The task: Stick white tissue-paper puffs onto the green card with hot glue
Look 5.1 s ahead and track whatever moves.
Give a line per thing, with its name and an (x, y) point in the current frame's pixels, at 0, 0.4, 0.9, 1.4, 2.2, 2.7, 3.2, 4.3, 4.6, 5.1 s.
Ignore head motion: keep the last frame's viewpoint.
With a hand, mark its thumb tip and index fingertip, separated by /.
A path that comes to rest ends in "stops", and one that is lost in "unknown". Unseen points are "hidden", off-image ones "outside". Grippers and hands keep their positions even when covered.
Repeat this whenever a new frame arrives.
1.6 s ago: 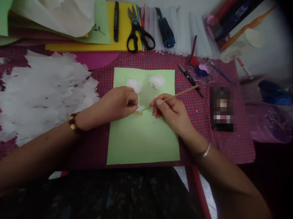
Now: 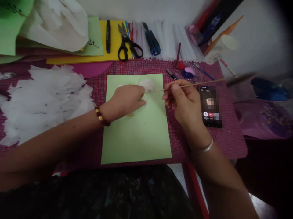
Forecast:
flat pointed wooden stick: (189, 86) (176, 94) (157, 100) (146, 110) (159, 98) (149, 103) (154, 98) (156, 100) (143, 112) (147, 112)
white tissue piece: hidden (112, 111) (124, 114) (130, 113) (130, 110) (130, 110) (127, 110) stops
white tissue piece: hidden hidden hidden hidden hidden hidden hidden (99, 110) (118, 117) (121, 115)
left hand: (144, 100)/(139, 100) (115, 106)/(112, 110) (123, 112)/(125, 113) (127, 110)/(129, 107) (123, 110)/(124, 112) (124, 111)/(125, 114) (80, 115)/(83, 119) (103, 111)/(104, 107) (122, 119)/(120, 116) (118, 115)/(117, 102)
right hand: (173, 82)/(166, 89) (159, 91)/(153, 98) (143, 101)/(141, 106) (129, 113)/(127, 115) (138, 102)/(138, 108) (132, 106)/(132, 111) (144, 101)/(140, 107) (141, 102)/(138, 107) (128, 115)/(134, 113) (129, 113)/(138, 112)

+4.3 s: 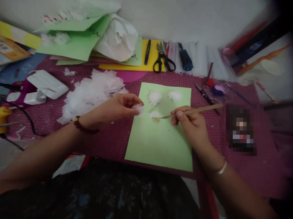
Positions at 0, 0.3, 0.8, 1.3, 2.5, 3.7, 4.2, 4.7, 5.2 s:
flat pointed wooden stick: (192, 111) (176, 120) (181, 121) (183, 118) (189, 112) (189, 116) (176, 122) (183, 120) (179, 119)
white tissue piece: (140, 110) (156, 120) (159, 118) (147, 110) (157, 114) stops
left hand: (140, 111)/(140, 108) (155, 122)/(152, 119) (153, 117)/(152, 107) (148, 110)/(145, 110) (153, 115)/(152, 117) (145, 106)/(145, 106) (140, 107)/(139, 108) (144, 110)/(143, 113) (142, 107)/(139, 111)
right hand: (176, 110)/(172, 114) (162, 120)/(166, 119) (163, 118)/(171, 118) (167, 116)/(160, 116) (170, 111)/(165, 115) (169, 114)/(164, 117) (160, 120)/(156, 120) (164, 118)/(160, 119) (163, 117)/(160, 119)

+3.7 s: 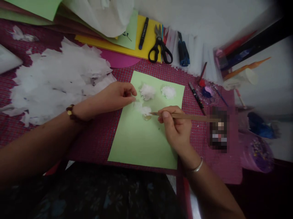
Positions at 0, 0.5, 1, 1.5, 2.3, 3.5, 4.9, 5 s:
flat pointed wooden stick: (184, 117) (169, 122) (177, 120) (173, 119) (182, 113) (178, 112) (188, 105) (186, 106)
left hand: (135, 100)/(136, 99) (129, 101)/(128, 102) (134, 104)/(132, 108) (131, 101)/(128, 105) (142, 117)/(138, 122) (141, 112)/(140, 115) (127, 114)/(135, 116) (117, 109)/(121, 113)
right hand: (162, 112)/(157, 115) (151, 118)/(147, 118) (156, 116)/(151, 117) (155, 115)/(151, 116) (164, 109)/(160, 112) (160, 110)/(157, 114) (173, 103)/(170, 106) (172, 103)/(169, 106)

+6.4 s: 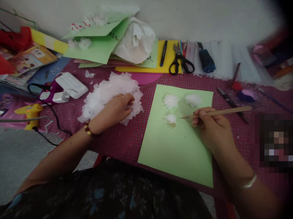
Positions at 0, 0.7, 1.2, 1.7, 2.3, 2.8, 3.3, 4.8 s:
flat pointed wooden stick: (216, 113) (211, 126) (202, 127) (207, 117) (204, 115) (218, 118) (206, 118) (215, 112)
white tissue piece: hidden (173, 120) (181, 119) (171, 103) (175, 123) (175, 123) (174, 119) (171, 118)
left hand: (129, 108)/(134, 103) (177, 119)/(172, 120) (182, 119)/(175, 118) (168, 104)/(165, 103) (175, 122)/(173, 120) (173, 122)/(173, 119) (176, 113)/(171, 113) (126, 89)/(125, 91)
right hand: (197, 111)/(196, 115) (194, 117)/(193, 119) (185, 121)/(191, 123) (194, 115)/(189, 120) (189, 114)/(186, 116) (201, 114)/(198, 118) (189, 118)/(187, 121) (203, 109)/(200, 115)

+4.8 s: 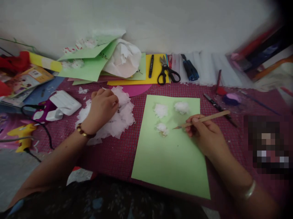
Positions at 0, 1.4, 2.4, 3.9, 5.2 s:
flat pointed wooden stick: (201, 120) (204, 133) (197, 135) (189, 137) (203, 123)
white tissue piece: hidden (152, 127) (147, 117) (162, 131) (164, 129)
left hand: (117, 103)/(117, 104) (157, 126)/(152, 131) (147, 119)/(146, 118) (157, 136)/(158, 135) (160, 129)/(161, 131)
right hand: (190, 118)/(188, 123) (187, 127)/(185, 128) (180, 133)/(175, 135) (175, 134)/(170, 137) (194, 120)/(189, 125)

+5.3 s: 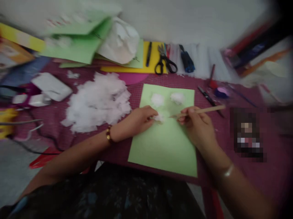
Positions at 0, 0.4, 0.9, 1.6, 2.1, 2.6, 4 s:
flat pointed wooden stick: (198, 111) (194, 112) (193, 110) (195, 113) (178, 124) (186, 123) (185, 123)
white tissue piece: hidden hidden (87, 76) (150, 110) (159, 121) (167, 118) (145, 112)
left hand: (152, 121)/(157, 120) (100, 97)/(100, 101) (87, 76)/(84, 78) (151, 113)/(150, 105) (161, 117)/(157, 120) (142, 104)/(140, 98) (147, 111)/(144, 109)
right hand: (186, 108)/(183, 113) (182, 110)/(179, 114) (181, 109)/(179, 114) (186, 109)/(178, 111) (161, 124)/(169, 122) (167, 119)/(176, 119) (170, 120)/(165, 120)

